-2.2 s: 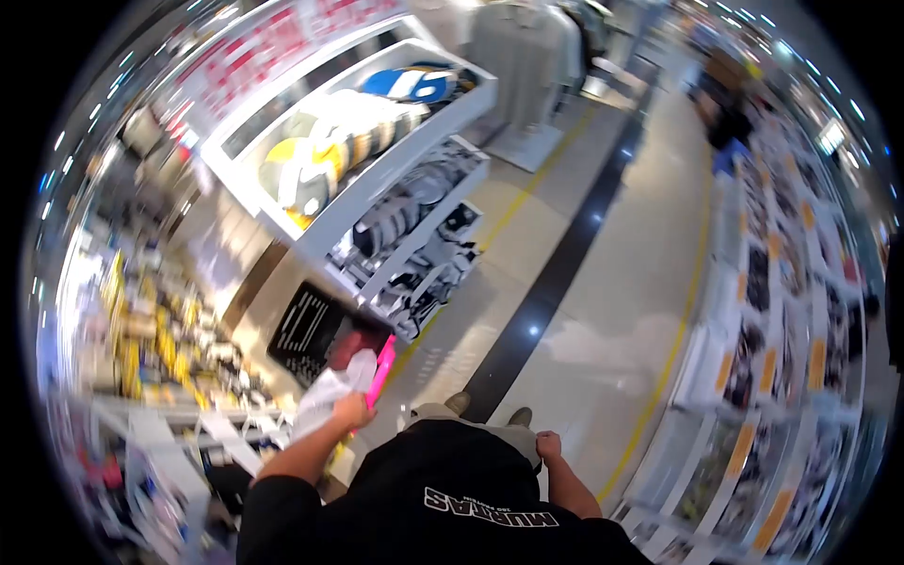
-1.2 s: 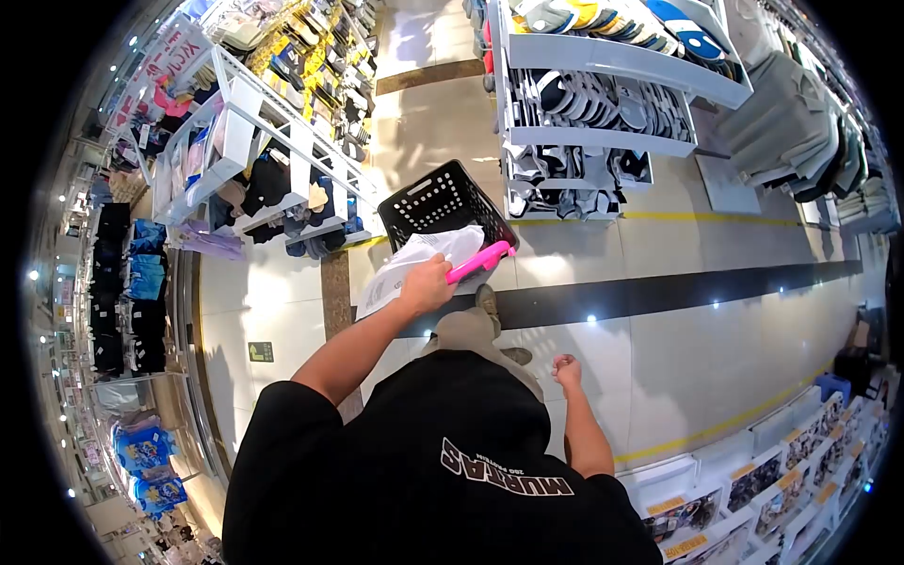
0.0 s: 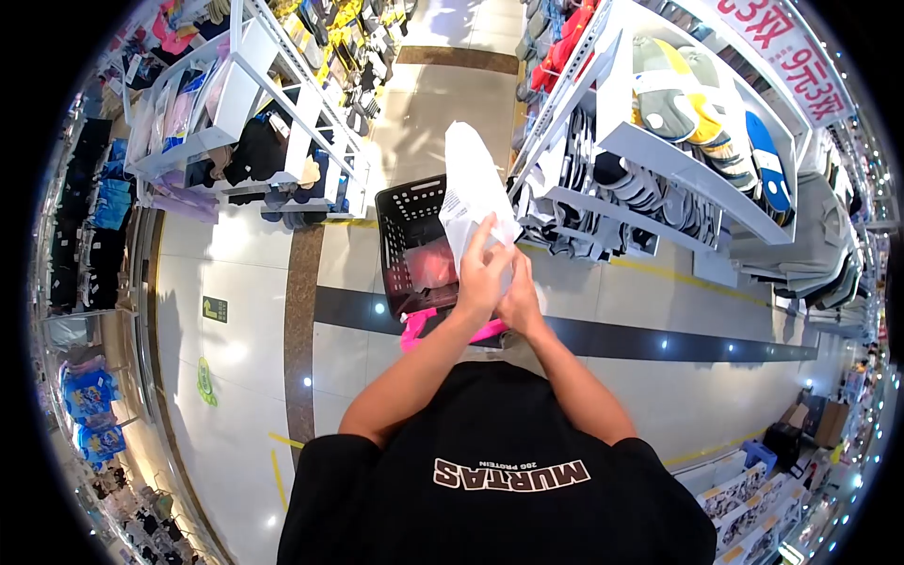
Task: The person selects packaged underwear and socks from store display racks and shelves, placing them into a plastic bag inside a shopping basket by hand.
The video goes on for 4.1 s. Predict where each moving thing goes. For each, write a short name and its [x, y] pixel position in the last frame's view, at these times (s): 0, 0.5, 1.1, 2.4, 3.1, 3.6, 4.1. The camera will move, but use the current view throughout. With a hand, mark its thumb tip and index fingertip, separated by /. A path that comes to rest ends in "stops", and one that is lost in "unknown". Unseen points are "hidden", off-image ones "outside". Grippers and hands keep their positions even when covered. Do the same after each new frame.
white plastic bag: [475, 195] [556, 236] [572, 287] [571, 293] [574, 295] [551, 284] [571, 284]
black sock pack with white label: hidden hidden hidden [604, 177] [652, 200] [627, 285] [612, 270]
left hand: [510, 248]/[496, 218] [530, 255]/[523, 232] [537, 274]/[533, 270] [543, 285]/[537, 279] [553, 290]/[542, 277] [545, 254]/[536, 256] [571, 268]/[563, 263]
right hand: [486, 283]/[511, 241] [581, 255]/[574, 242] [639, 182]/[647, 175] [602, 173]/[623, 152] [666, 193]/[658, 186] [669, 284]/[642, 264] [639, 258]/[624, 259]

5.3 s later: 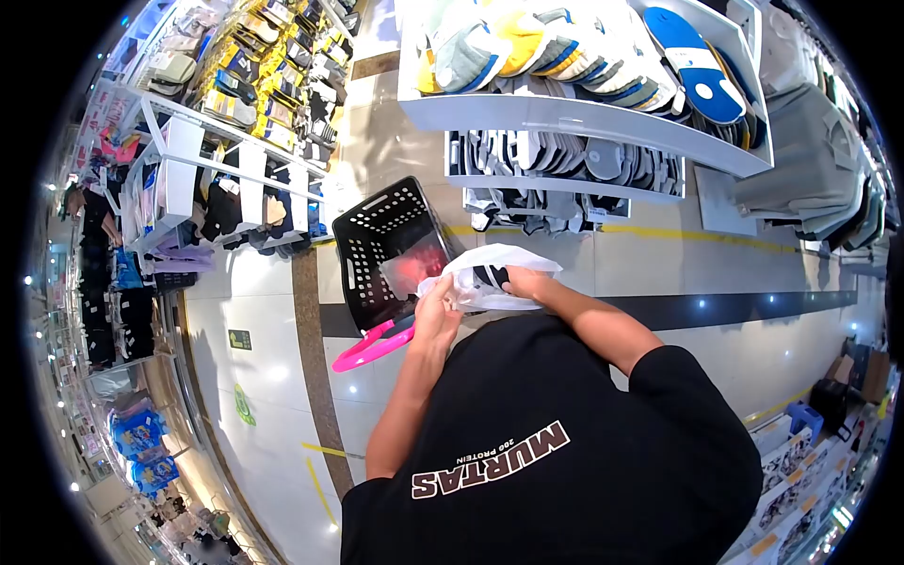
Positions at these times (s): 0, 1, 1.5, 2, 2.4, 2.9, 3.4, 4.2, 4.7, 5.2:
white plastic bag: [492, 277] [458, 284] [466, 294] [471, 294] [470, 284] [493, 280] [491, 277] [490, 284] [480, 275] [490, 275]
white sock pack: hidden hidden hidden [554, 153] [527, 261] [515, 266] [485, 279] [487, 284] [473, 283] hidden
black sock pack with white label: hidden hidden hidden hidden hidden hidden hidden [564, 150] [544, 172] [512, 266]
left hand: [447, 274]/[455, 269] [409, 274]/[414, 272] [419, 282]/[426, 279] [424, 274]/[430, 274] [438, 259]/[443, 259] [489, 253]/[495, 256] [448, 277]/[454, 277] [446, 286]/[453, 282] [439, 275]/[446, 276] [458, 263]/[464, 266]
right hand: [505, 290]/[501, 265] [515, 155]/[531, 123] [502, 158]/[522, 122] [558, 158]/[571, 143] [577, 260]/[564, 233] [483, 291]/[476, 271] [520, 200]/[520, 190] [531, 151]/[559, 129] [579, 192]/[574, 171] [551, 258]/[528, 241]

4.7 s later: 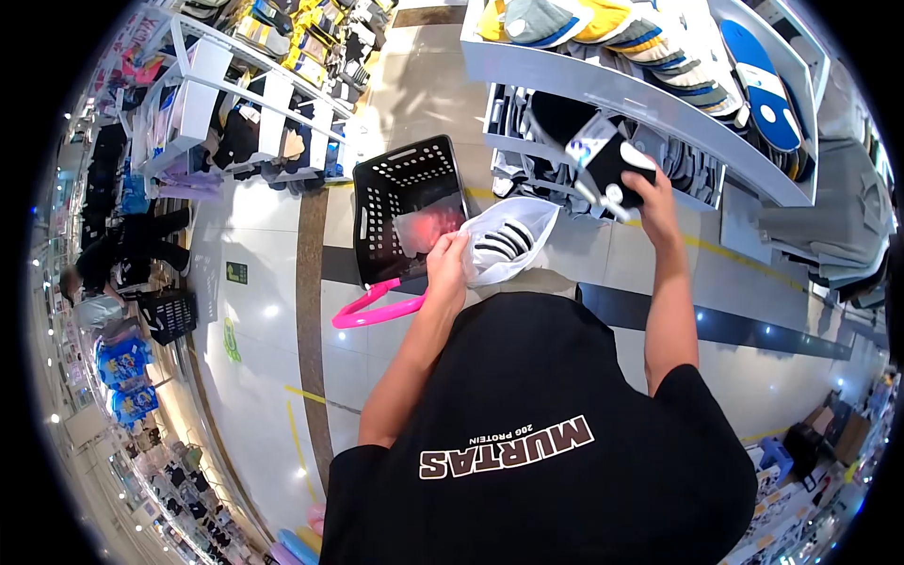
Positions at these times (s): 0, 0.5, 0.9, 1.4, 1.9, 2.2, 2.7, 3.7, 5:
white plastic bag: [506, 240] [518, 241] [527, 247] [501, 246] [491, 255] [492, 253] [492, 247] [505, 242] [492, 227]
black sock pack with white label: [593, 148] [544, 236] [527, 238] [484, 244] hidden hidden hidden hidden hidden
gray sock pack: hidden [652, 152] [652, 152] [652, 152] [649, 145] [653, 156] [532, 243] [488, 251] hidden
black sock pack with white label: hidden [609, 138] [609, 138] [609, 138] [609, 138] [609, 138] [609, 138] [609, 138] [576, 172]
left hand: [463, 232]/[470, 234] [487, 222]/[492, 227] [491, 217]/[495, 222] [451, 226]/[458, 227] [446, 231]/[454, 233] [441, 230]/[450, 229] [457, 217]/[466, 219] [451, 227]/[460, 227] [446, 214]/[449, 215]
right hand: [626, 176]/[624, 155] [586, 236]/[565, 215] [483, 260]/[484, 235] [540, 195]/[536, 194] [639, 147]/[663, 156] [669, 147]/[667, 142] [561, 229]/[561, 217] [546, 168]/[544, 170] [639, 180]/[628, 165]

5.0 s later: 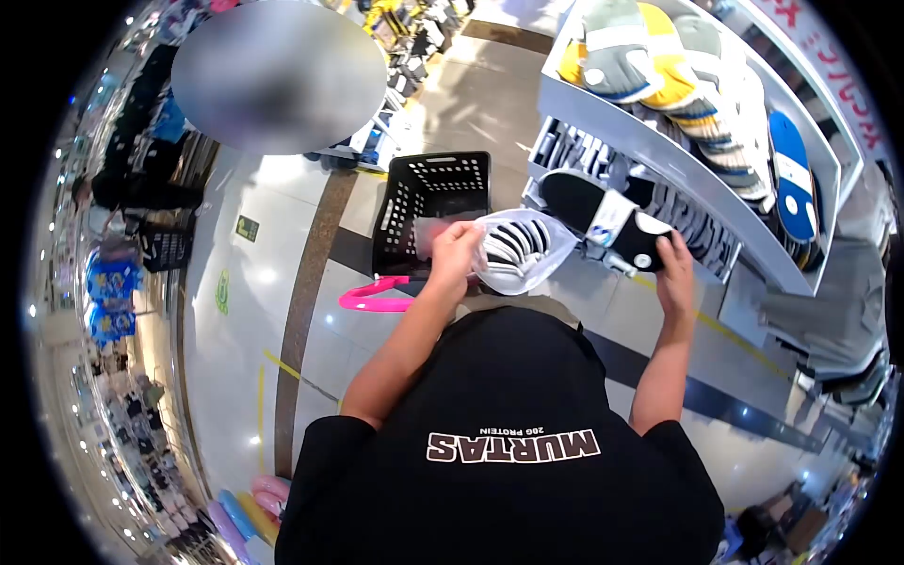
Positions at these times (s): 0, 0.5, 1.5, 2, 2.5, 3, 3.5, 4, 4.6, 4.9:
black shopping basket with pink handle: [429, 212] [429, 212] [429, 212] [429, 212] [407, 204] [398, 197] [383, 197] [393, 153] [437, 101] [451, 72]
white plastic bag: [520, 250] [532, 250] [445, 196] [409, 232] [422, 226] [425, 250] [403, 241] [526, 187] stops
black sock pack with white label: [607, 219] [532, 270] hidden hidden hidden hidden hidden hidden hidden hidden
left hand: [481, 227]/[483, 229] [493, 227]/[498, 229] [388, 182]/[393, 182] [371, 215]/[372, 218] [394, 222]/[391, 220] [400, 244]/[401, 244] [390, 243]/[393, 244] [341, 215]/[337, 197] [375, 126]/[369, 124] [392, 94]/[386, 89]
right hand: [662, 240]/[655, 225] [539, 276]/[539, 258] [538, 243]/[536, 237] [495, 275]/[498, 260] [431, 289]/[437, 275] [369, 319]/[378, 304] [346, 297]/[365, 288] [346, 185]/[366, 193] [396, 130]/[404, 127] [414, 96]/[423, 92]

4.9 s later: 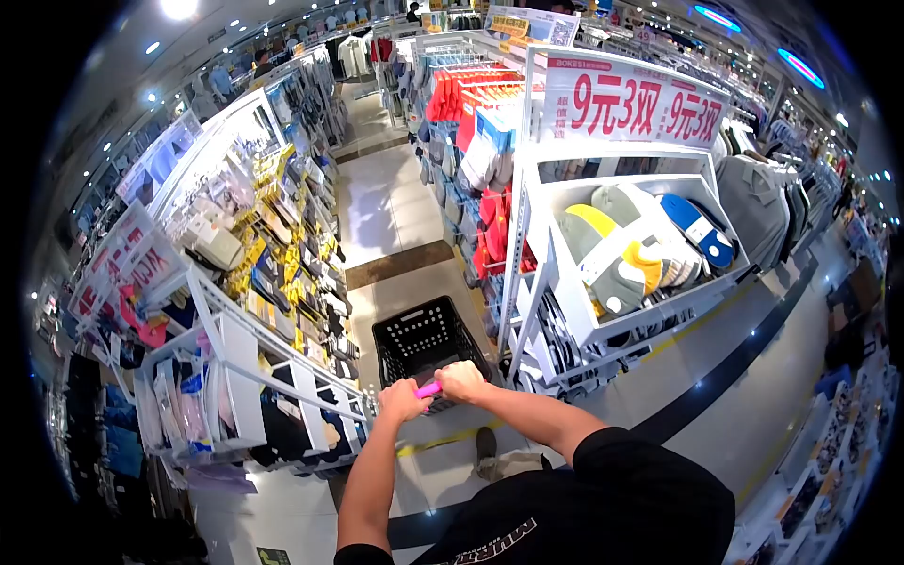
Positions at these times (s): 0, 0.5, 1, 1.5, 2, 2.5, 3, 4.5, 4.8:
black shopping basket with pink handle: [428, 346] [391, 286] [370, 253] [349, 227] [356, 196] [363, 168] [353, 154] [369, 122] [372, 120]
left hand: [429, 400]/[414, 397] [398, 332]/[389, 330] [377, 286]/[369, 286] [366, 256]/[360, 255] [364, 228]/[358, 227] [362, 197]/[357, 197] [359, 178]/[355, 179] [358, 146]/[358, 144] [360, 143]/[358, 141]
right hand: [443, 391]/[446, 382] [414, 326]/[417, 321] [396, 288]/[399, 283] [382, 258]/[385, 252] [378, 226]/[381, 223] [375, 195]/[378, 194] [371, 177]/[374, 176] [370, 143]/[373, 142] [369, 139]/[371, 139]

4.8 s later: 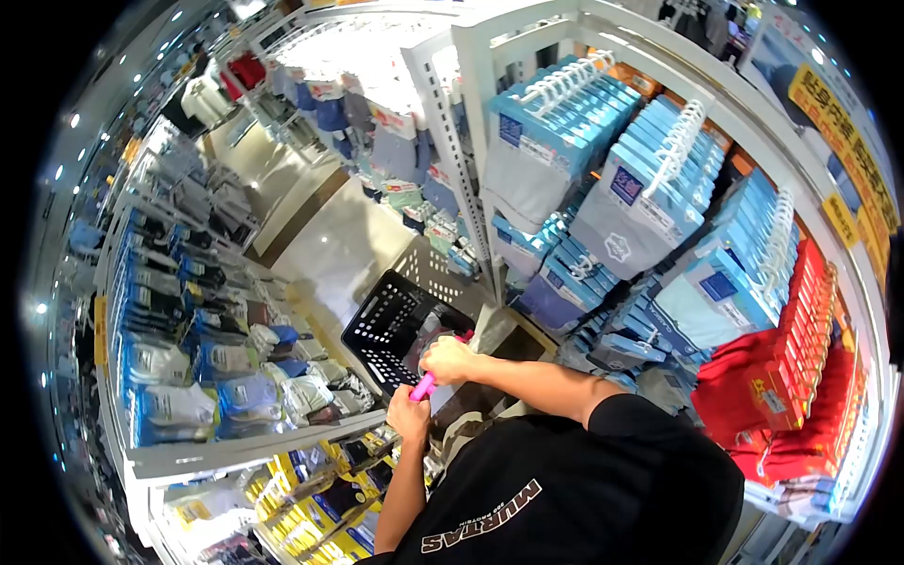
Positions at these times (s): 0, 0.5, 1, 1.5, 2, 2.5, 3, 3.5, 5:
black shopping basket with pink handle: [403, 331] [404, 349] [397, 353] [383, 363] [404, 384] [501, 419] stops
red underwear pack: [746, 395] [746, 395] [746, 395] [741, 376] [754, 444] [633, 437] [628, 457] [625, 462] [738, 373]
left hand: [419, 395]/[413, 393] [431, 396]/[423, 394] [441, 388]/[433, 374] [438, 390]/[430, 382] [456, 399]/[435, 373] [618, 479]/[621, 464] [640, 488]/[633, 487] [624, 484]/[616, 482] [584, 475]/[582, 471]
right hand: [436, 380]/[435, 370] [444, 375]/[432, 344] [650, 432]/[647, 429] [764, 416]/[769, 412] [793, 461]/[798, 434] [685, 427]/[672, 416] [655, 442]/[636, 431] [625, 457]/[608, 441] [693, 419]/[710, 407]

